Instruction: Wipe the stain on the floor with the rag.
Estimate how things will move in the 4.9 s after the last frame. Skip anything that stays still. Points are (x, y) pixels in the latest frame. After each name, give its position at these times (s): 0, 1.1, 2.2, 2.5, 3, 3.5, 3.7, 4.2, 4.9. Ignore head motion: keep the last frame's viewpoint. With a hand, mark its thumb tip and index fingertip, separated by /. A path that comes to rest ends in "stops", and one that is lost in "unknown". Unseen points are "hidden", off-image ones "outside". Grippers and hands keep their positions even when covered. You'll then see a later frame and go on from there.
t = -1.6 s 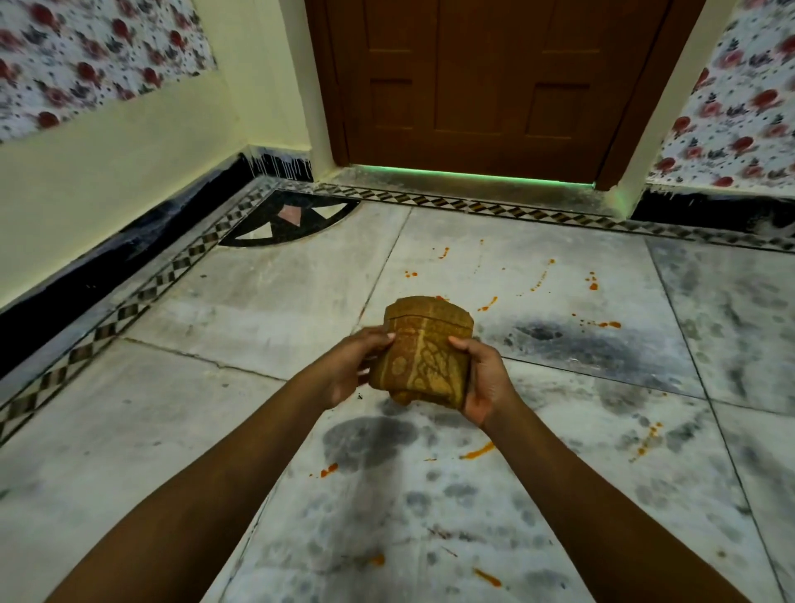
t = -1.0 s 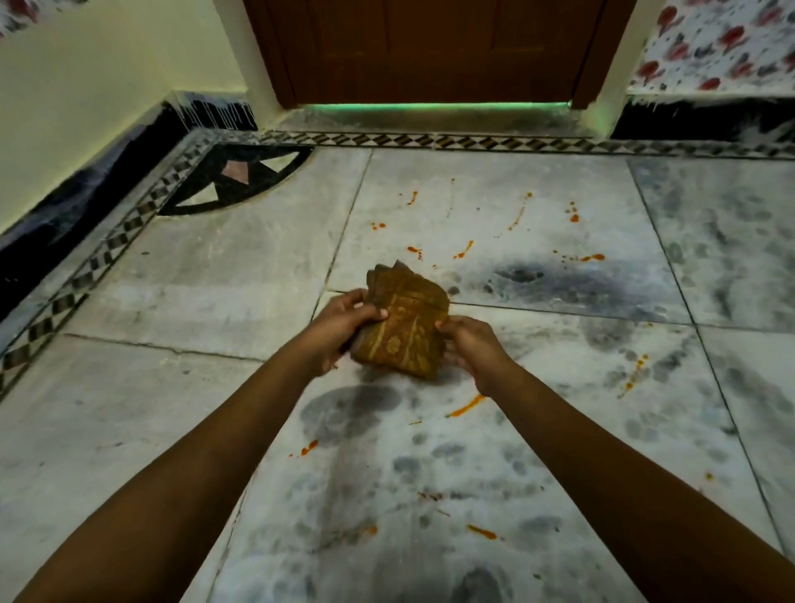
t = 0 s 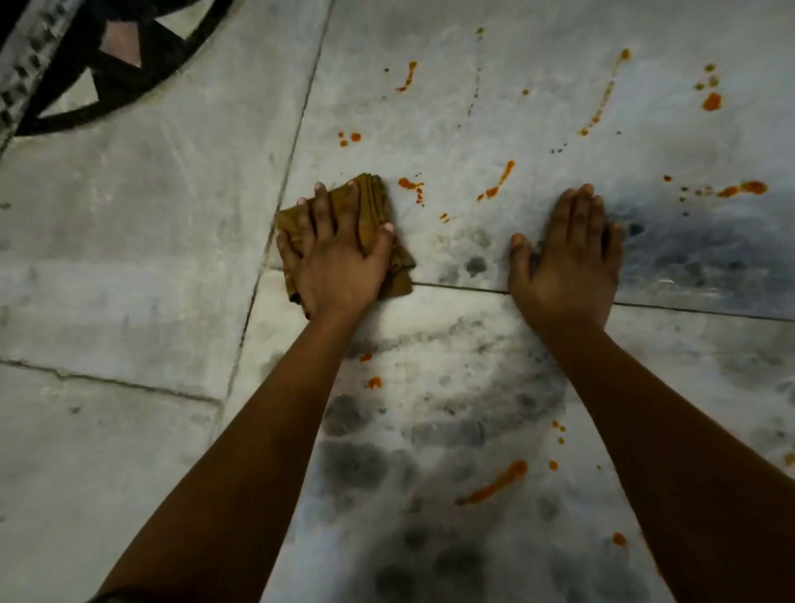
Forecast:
mustard-brown folded rag: (345, 239) (365, 101) (427, 100) (473, 89) (497, 67) (509, 100) (499, 49) (489, 135) (472, 137)
left hand: (384, 225)/(348, 181) (395, 90)/(371, 54) (448, 89)/(443, 47) (515, 81)/(506, 36) (538, 56)/(536, 16) (553, 100)/(565, 53) (543, 35)/outside (526, 121)/(529, 86) (517, 127)/(508, 83)

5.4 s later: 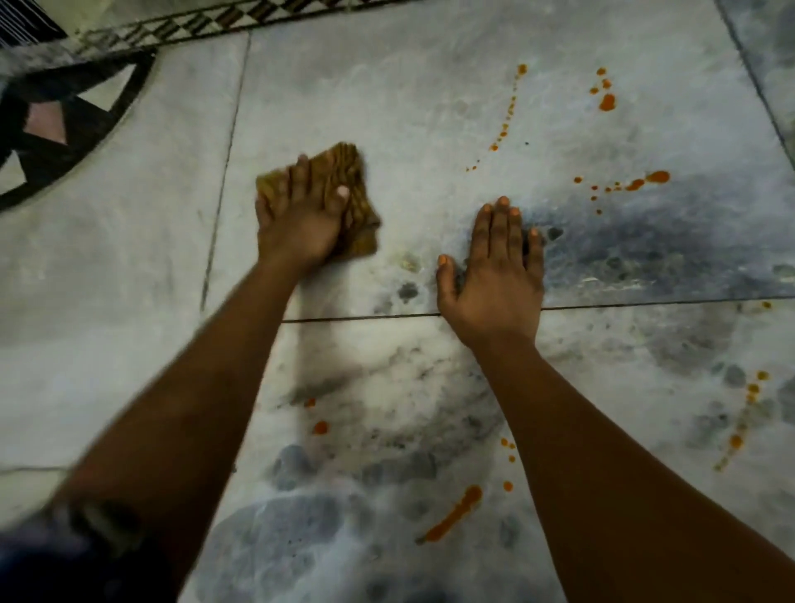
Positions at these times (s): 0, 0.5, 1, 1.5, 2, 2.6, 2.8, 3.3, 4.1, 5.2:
mustard-brown folded rag: (319, 203) (318, 273) (292, 262) (322, 276) (449, 229) (490, 74) (500, 122) (501, 152) (588, 80) (554, 83)
left hand: (342, 187)/(322, 154) (344, 261)/(331, 214) (319, 246)/(304, 199) (358, 262)/(344, 213) (488, 201)/(479, 156) (529, 29)/(520, 9) (553, 118)/(546, 74) (551, 155)/(545, 106) (643, 64)/(645, 29) (605, 75)/(604, 43)
right hand: (446, 255)/(492, 202) (446, 256)/(493, 205) (446, 255)/(492, 205) (450, 251)/(492, 199) (666, 239)/(737, 192) (658, 209)/(726, 170) (658, 210)/(726, 171) (662, 206)/(728, 169) (658, 206)/(725, 168) (658, 208)/(721, 173)

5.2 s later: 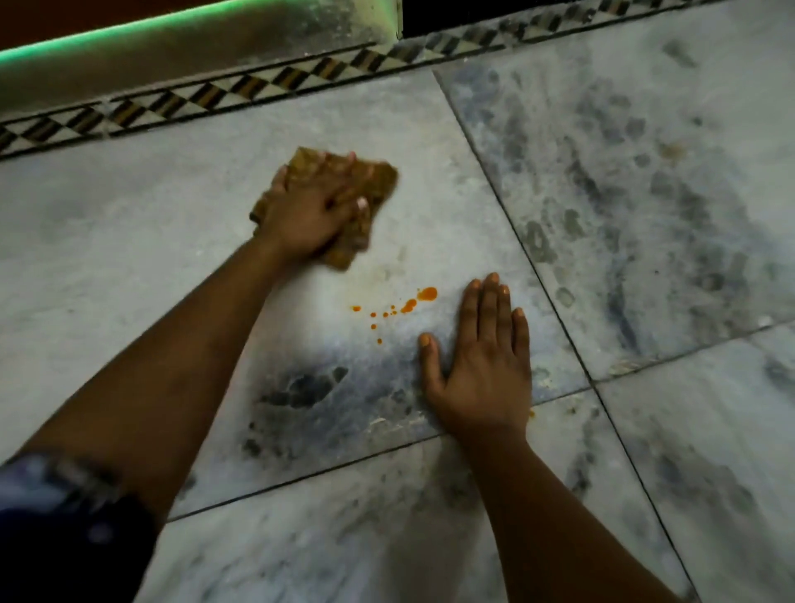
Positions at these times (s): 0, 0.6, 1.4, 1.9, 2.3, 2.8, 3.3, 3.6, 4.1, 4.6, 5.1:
mustard-brown folded rag: (325, 204) (394, 238) (288, 285) (283, 321) (346, 379) (333, 354) (369, 317) (294, 276) (341, 401) outside outside
left hand: (366, 196)/(364, 162) (439, 242)/(441, 194) (335, 272)/(314, 229) (325, 319)/(316, 258) (389, 386)/(395, 323) (380, 362)/(373, 305) (426, 320)/(414, 261) (333, 269)/(305, 228) (391, 410)/(380, 344) outside/(83, 585) outside
right hand: (428, 330)/(479, 282) (429, 334)/(478, 278) (439, 327)/(484, 279) (441, 326)/(486, 278) (443, 327)/(488, 279) (439, 327)/(485, 278) (443, 334)/(482, 280) (445, 328)/(483, 277) (443, 331)/(483, 280) (362, 590)/(396, 453) outside/(287, 595)

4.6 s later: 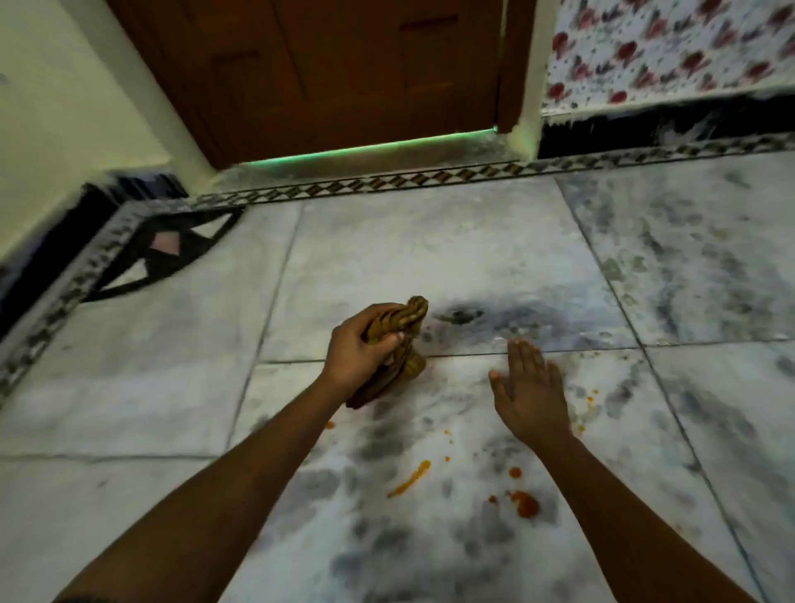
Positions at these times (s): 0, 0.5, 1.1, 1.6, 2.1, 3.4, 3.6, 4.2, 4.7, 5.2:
mustard-brown folded rag: (391, 348) (232, 432) (316, 389) (324, 402) (340, 397) (378, 469) (407, 396) (438, 399) (490, 425) (499, 400)
left hand: (401, 338)/(404, 312) (236, 414)/(239, 376) (352, 383)/(338, 351) (357, 403)/(345, 365) (368, 395)/(363, 358) (410, 474)/(402, 422) (437, 397)/(428, 358) (473, 403)/(461, 365) (519, 423)/(508, 378) (528, 402)/(511, 360)
right hand: (495, 372)/(514, 337) (439, 433)/(448, 386) (444, 438)/(459, 400) (449, 440)/(462, 398) (445, 439)/(462, 398) (559, 520)/(591, 479) (560, 521)/(591, 477) (595, 541)/(621, 486) (645, 568)/(668, 512) (645, 567)/(670, 512)

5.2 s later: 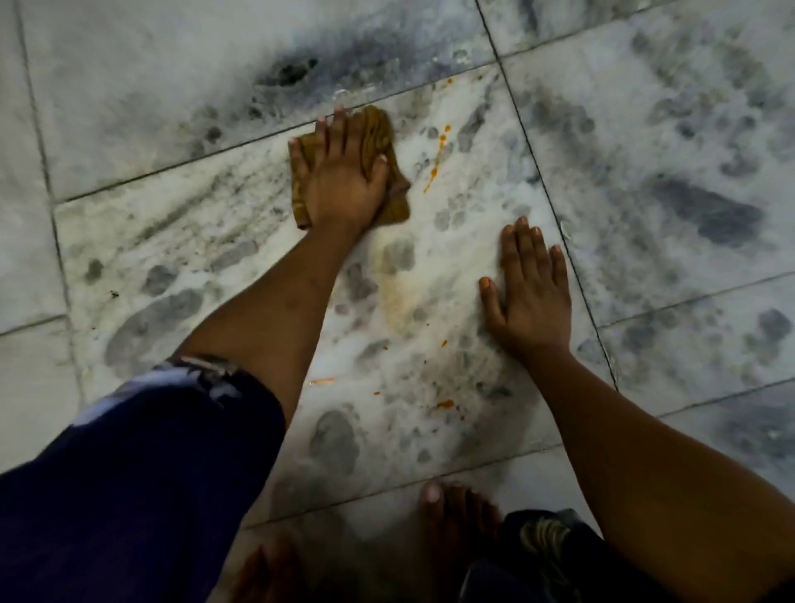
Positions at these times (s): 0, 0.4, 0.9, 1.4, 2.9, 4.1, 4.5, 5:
mustard-brown folded rag: (349, 168) (358, 244) (294, 248) (322, 239) (438, 138) (486, 286) (463, 213) (454, 262)
left hand: (378, 161)/(354, 115) (396, 244)/(385, 197) (340, 242)/(307, 199) (356, 228)/(338, 191) (483, 141)/(480, 101) (529, 301)/(535, 253) (514, 214)/(507, 168) (489, 252)/(473, 198)
right hand: (485, 276)/(511, 226) (485, 277)/(511, 226) (485, 277)/(511, 226) (487, 277)/(523, 227) (486, 275)/(522, 228) (534, 323)/(566, 275) (537, 323)/(568, 273) (545, 320)/(570, 273)

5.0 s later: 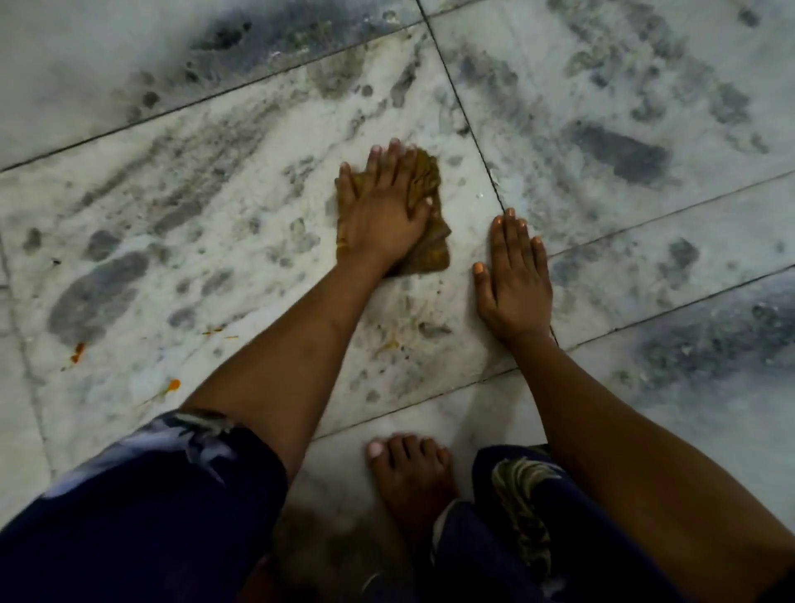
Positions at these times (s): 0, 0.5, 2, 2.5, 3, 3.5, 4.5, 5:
mustard-brown folded rag: (394, 213) (357, 257) (253, 361) (267, 348) (227, 299) (172, 372) (69, 338) (52, 310)
left hand: (425, 200)/(407, 149) (390, 246)/(375, 202) (279, 364)/(288, 318) (290, 357)/(302, 309) (250, 301)/(249, 256) (198, 366)/(188, 321) (58, 311)/(42, 285) (69, 290)/(35, 262)
right hand: (478, 259)/(501, 217) (473, 257)/(500, 217) (362, 262)/(368, 213) (344, 274)/(347, 225) (342, 274)/(348, 224) (272, 293)/(269, 243) (246, 285)/(243, 238) (248, 285)/(245, 238)

